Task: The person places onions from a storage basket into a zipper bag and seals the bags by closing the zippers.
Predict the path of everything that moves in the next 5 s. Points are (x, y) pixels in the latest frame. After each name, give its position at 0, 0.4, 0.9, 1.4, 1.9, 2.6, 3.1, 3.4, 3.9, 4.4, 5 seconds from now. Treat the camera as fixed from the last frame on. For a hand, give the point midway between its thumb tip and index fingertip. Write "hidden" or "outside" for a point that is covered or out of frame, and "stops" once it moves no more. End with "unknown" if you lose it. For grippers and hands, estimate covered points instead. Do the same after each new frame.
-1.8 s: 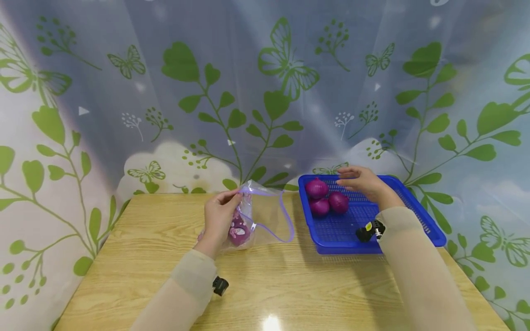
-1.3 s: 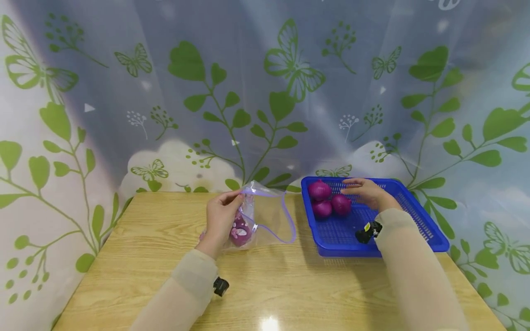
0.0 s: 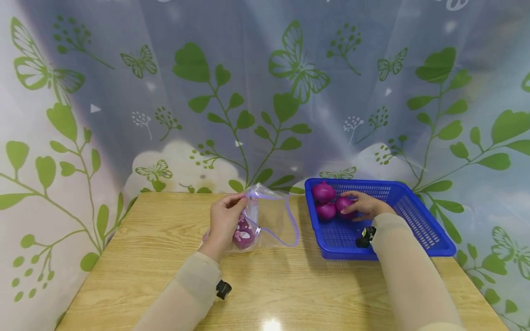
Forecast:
purple onion: (345, 206) (346, 206) (350, 200) (356, 193) (358, 189) (350, 184) (341, 183) (333, 183) (319, 186) (305, 191) (292, 196)
right hand: (337, 202) (337, 202) (341, 196) (347, 190) (350, 187) (343, 182) (334, 182) (327, 181) (313, 185) (300, 191) (288, 196)

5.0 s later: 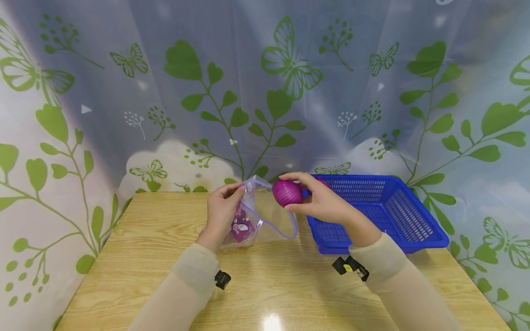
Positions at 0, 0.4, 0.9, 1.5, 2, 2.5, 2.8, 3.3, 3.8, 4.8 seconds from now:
purple onion: (287, 193) (284, 196) (262, 230) stops
right hand: (283, 193) (279, 195) (281, 192) (291, 189) (303, 187) (312, 184) (315, 181) (316, 179) (319, 174) (323, 172)

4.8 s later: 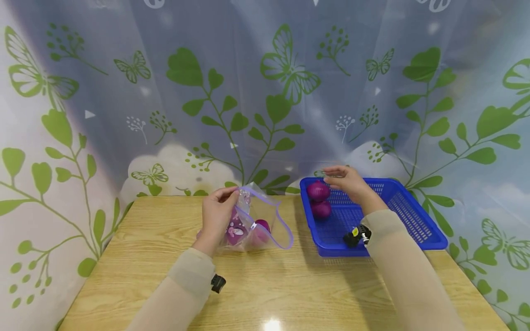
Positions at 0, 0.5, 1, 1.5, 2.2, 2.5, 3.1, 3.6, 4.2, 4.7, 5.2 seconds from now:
purple onion: (318, 191) (318, 191) (318, 191) (316, 191) (317, 191) (317, 189) (320, 184) (321, 180) (318, 181) (311, 183) (307, 185)
right hand: (322, 174) (323, 179) (321, 184) (316, 186) (314, 187) (315, 186) (317, 182) (317, 178) (312, 178) (307, 181) (304, 183)

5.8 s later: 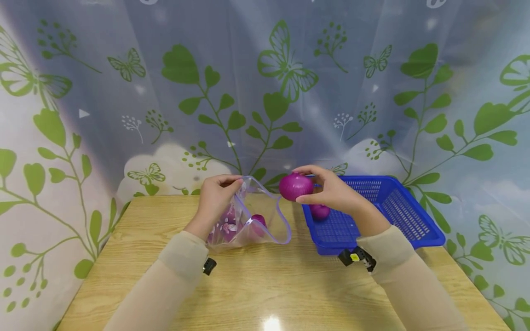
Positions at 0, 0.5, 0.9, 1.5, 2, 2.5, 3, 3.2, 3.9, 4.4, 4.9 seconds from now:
purple onion: (296, 187) (283, 194) (274, 198) (268, 203) (260, 204) (249, 216) stops
right hand: (293, 185) (281, 191) (273, 196) (266, 201) (262, 199) (270, 193) (274, 194) (277, 195) (289, 194) (299, 192) (311, 188)

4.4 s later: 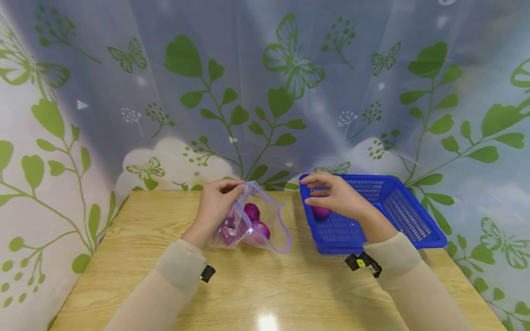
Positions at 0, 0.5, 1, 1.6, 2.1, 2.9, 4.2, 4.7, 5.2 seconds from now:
purple onion: (320, 210) (320, 210) (320, 210) (320, 210) (320, 210) (320, 210) (323, 209) (326, 206) (333, 194)
right hand: (302, 191) (315, 187) (319, 182) (320, 179) (322, 184) (318, 195) (313, 203) (317, 198) (324, 189)

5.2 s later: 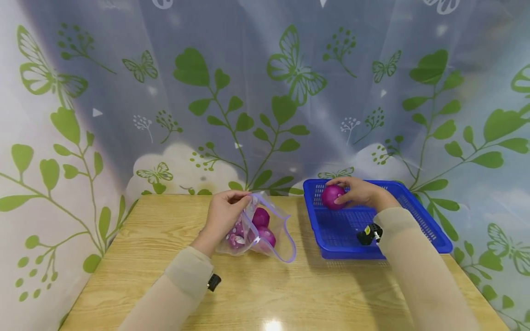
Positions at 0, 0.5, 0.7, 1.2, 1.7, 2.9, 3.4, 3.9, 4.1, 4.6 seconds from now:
purple onion: (334, 197) (337, 193) (338, 192) (335, 191) (331, 195) (301, 202) (293, 204) (286, 206) (284, 207) (278, 209)
right hand: (327, 193) (331, 189) (332, 188) (330, 188) (326, 191) (298, 200) (290, 201) (281, 204) (279, 205) (273, 206)

